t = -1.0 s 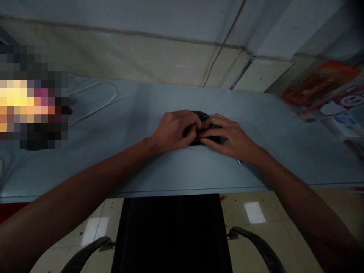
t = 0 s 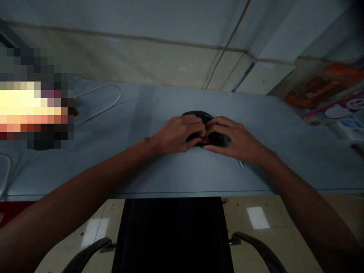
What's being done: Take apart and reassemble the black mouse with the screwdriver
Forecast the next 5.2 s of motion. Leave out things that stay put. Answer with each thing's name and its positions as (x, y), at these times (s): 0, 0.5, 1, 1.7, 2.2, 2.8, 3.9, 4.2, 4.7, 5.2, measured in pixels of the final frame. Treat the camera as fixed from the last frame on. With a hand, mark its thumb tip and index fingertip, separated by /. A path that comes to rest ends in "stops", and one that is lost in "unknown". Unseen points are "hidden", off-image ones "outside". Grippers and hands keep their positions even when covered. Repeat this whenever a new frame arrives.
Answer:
black mouse base: (208, 139) (204, 137) (204, 137) (206, 144) (206, 142) (208, 137) (197, 130) stops
black mouse top shell: (197, 116) (197, 116) (193, 114) (212, 136) (211, 136) (210, 130) hidden hidden hidden hidden
tiny screw: hidden hidden (214, 117) (214, 117) (214, 117) hidden hidden (220, 116) (213, 125) hidden
left hand: (202, 138)/(201, 138) (190, 119)/(202, 110) (182, 124)/(190, 110) (202, 150)/(210, 127) (202, 147)/(210, 129) (207, 142)/(213, 123) (188, 105)/(186, 121) (189, 110)/(184, 122) (188, 110)/(186, 118) (187, 109)/(186, 118)
right hand: (204, 147)/(205, 138) (210, 136)/(210, 133) (221, 120)/(223, 125) (212, 146)/(208, 131) (214, 145)/(205, 132) (213, 128)/(211, 123) (221, 124)/(213, 123) (221, 119)/(218, 116) (218, 128)/(212, 127) (213, 135)/(211, 135)

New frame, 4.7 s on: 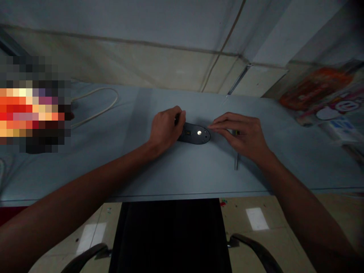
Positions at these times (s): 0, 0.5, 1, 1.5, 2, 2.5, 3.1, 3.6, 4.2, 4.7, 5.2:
black mouse base: (193, 133) (192, 133) (194, 134) (196, 134) (201, 135) (200, 135) (201, 139) stops
black and yellow screwdriver: (236, 152) (236, 152) (236, 152) (236, 152) (236, 152) (236, 152) (253, 108) (248, 109) (255, 108) stops
left hand: (184, 112)/(183, 120) (184, 111)/(182, 120) (187, 114)/(183, 123) (189, 115)/(185, 123) (206, 146)/(211, 132) (203, 146)/(213, 135) (205, 150)/(214, 140) stops
right hand: (214, 130)/(208, 130) (209, 137)/(207, 137) (210, 137)/(208, 138) (207, 138)/(211, 132) (213, 128)/(211, 127) (224, 126)/(231, 118) (250, 107)/(280, 77) (242, 111)/(282, 79) (258, 106)/(288, 78) (257, 111)/(289, 79) (254, 112)/(293, 78)

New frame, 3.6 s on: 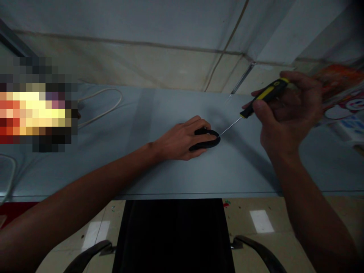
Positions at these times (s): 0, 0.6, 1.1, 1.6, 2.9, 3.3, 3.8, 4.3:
black and yellow screwdriver: (252, 108) (258, 107) (257, 109) (258, 110) (247, 113) (248, 113) (253, 114) (246, 115)
right hand: (245, 110)/(287, 77) (262, 105)/(293, 76) (261, 110)/(294, 77) (257, 111)/(299, 76) (292, 93)/(290, 80) (291, 96)/(303, 79) (276, 104)/(312, 85) (289, 101)/(296, 82)

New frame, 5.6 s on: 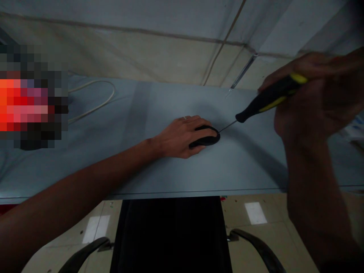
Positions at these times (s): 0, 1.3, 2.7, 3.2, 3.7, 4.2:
black mouse base: (203, 136) (203, 137) (202, 135) (203, 136) (219, 141) (207, 120)
black and yellow screwdriver: (253, 108) hidden (246, 101) (234, 136) (236, 143) (236, 143)
left hand: (206, 146)/(216, 135) (204, 146)/(215, 135) (205, 146)/(214, 135) (206, 146)/(218, 129) (205, 137)/(230, 134) (206, 150)/(224, 156)

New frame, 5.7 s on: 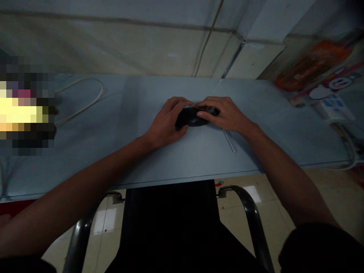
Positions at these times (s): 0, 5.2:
right hand: (197, 116)/(192, 110) (207, 112)/(203, 108)

